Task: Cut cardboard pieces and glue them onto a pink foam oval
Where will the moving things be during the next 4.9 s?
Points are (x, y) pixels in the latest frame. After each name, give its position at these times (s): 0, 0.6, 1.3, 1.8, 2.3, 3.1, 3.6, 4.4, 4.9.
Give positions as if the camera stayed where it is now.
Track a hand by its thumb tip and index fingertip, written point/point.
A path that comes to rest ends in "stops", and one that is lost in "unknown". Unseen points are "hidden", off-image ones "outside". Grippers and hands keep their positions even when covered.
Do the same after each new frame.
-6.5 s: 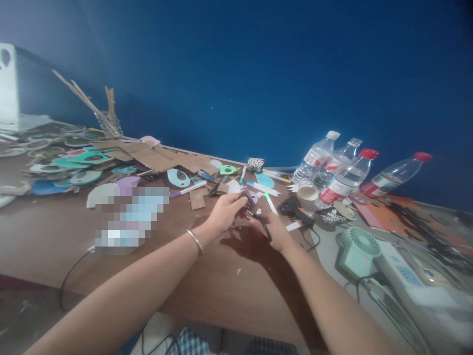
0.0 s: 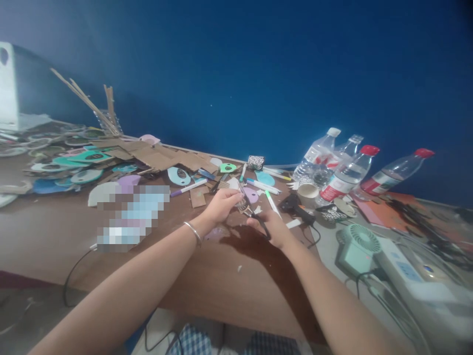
black-handled scissors: (253, 213) (267, 208) (268, 208) (266, 205) (258, 211) (253, 214) stops
small patterned cardboard cutout: (243, 205) (243, 204) (242, 206) (250, 200) (240, 186) (245, 192) stops
right hand: (246, 222)/(254, 229) (258, 205)/(263, 219) (257, 207)/(260, 213) (255, 209)/(255, 212) (247, 214)/(249, 222) (243, 219)/(244, 226) (245, 217)/(244, 224) (246, 217)/(248, 226) (244, 218)/(248, 229)

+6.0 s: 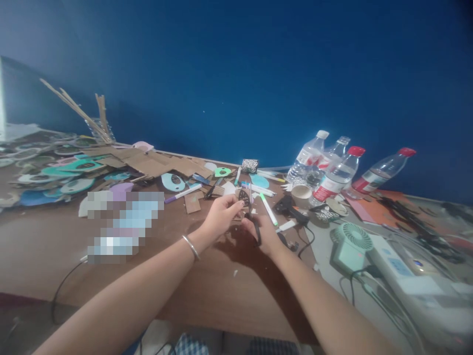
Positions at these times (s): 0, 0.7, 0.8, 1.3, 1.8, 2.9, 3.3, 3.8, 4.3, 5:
small patterned cardboard cutout: (244, 199) (244, 198) (243, 198) (242, 196) (243, 199) (241, 198) (239, 196) (236, 193) (232, 192) (228, 191)
left hand: (243, 203)/(237, 212) (242, 201)/(235, 211) (242, 200)/(235, 210) (239, 199)/(234, 208) (239, 200)/(231, 209) (237, 199)/(235, 207) (234, 195)/(236, 201) (231, 192)/(232, 193) (228, 189)/(228, 190) (224, 185)/(224, 189)
right hand: (240, 220)/(241, 228) (241, 220)/(244, 229) (242, 219)/(244, 230) (242, 219)/(252, 231) (242, 219)/(252, 231) (244, 219)/(256, 229) (244, 217)/(258, 229) (243, 219)/(258, 229) (242, 221)/(256, 231) (241, 226)/(248, 233)

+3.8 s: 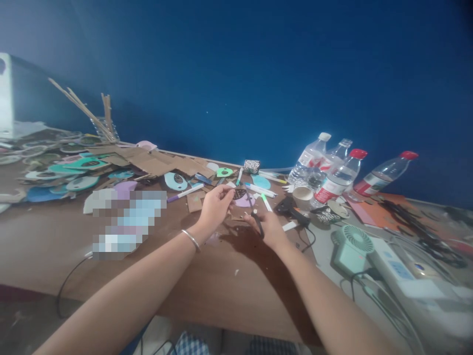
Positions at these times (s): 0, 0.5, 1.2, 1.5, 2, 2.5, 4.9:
small patterned cardboard cutout: (238, 193) (234, 192) (230, 191) (230, 191) (238, 197) (240, 198) (242, 202)
left hand: (234, 192)/(235, 193) (230, 189)/(230, 190) (227, 185)/(227, 188) (236, 193)/(235, 201) (244, 201)/(243, 208) (245, 203)/(243, 211) (242, 201)/(238, 214)
right hand: (245, 218)/(260, 229) (244, 221)/(258, 231) (242, 226)/(250, 233) (240, 224)/(252, 236) (239, 224)/(243, 237) (240, 224)/(243, 233) (240, 224)/(238, 226)

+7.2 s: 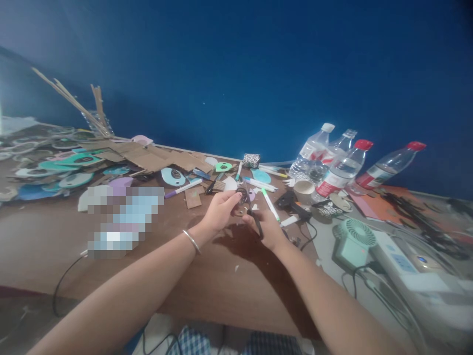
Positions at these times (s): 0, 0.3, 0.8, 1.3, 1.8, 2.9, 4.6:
small patterned cardboard cutout: (242, 198) (241, 196) (240, 196) (243, 202) (243, 199) (234, 190) (229, 196)
left hand: (241, 194)/(237, 207) (239, 193)/(235, 207) (235, 190)/(234, 205) (241, 198)/(234, 211) (239, 195)/(233, 209) (231, 186)/(230, 201) (226, 181)/(223, 197)

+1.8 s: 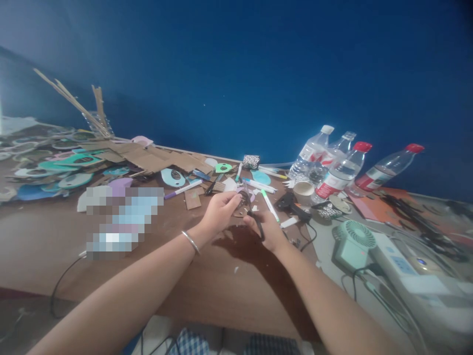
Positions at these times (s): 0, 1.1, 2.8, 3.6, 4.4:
black-handled scissors: hidden (249, 211) (250, 210) (258, 210) (264, 201)
small patterned cardboard cutout: (243, 200) (234, 192) (229, 198) stops
left hand: (239, 196)/(233, 210) (231, 187)/(230, 202) (227, 182)/(223, 199) (231, 194)/(233, 193) (228, 189)/(224, 189)

